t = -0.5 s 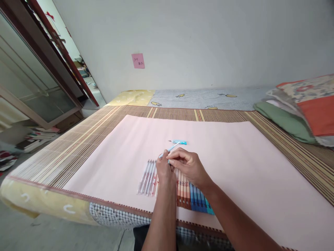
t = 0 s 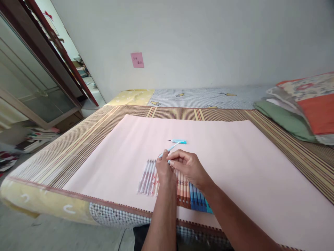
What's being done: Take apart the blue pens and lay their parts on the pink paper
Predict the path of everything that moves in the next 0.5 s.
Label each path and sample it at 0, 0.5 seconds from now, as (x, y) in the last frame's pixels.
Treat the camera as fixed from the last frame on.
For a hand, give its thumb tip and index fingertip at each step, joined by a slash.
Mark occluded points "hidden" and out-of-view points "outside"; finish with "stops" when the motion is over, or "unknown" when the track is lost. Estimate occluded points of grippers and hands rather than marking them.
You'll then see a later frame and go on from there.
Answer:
right hand: (170, 163)/(168, 160) (181, 153)/(179, 153)

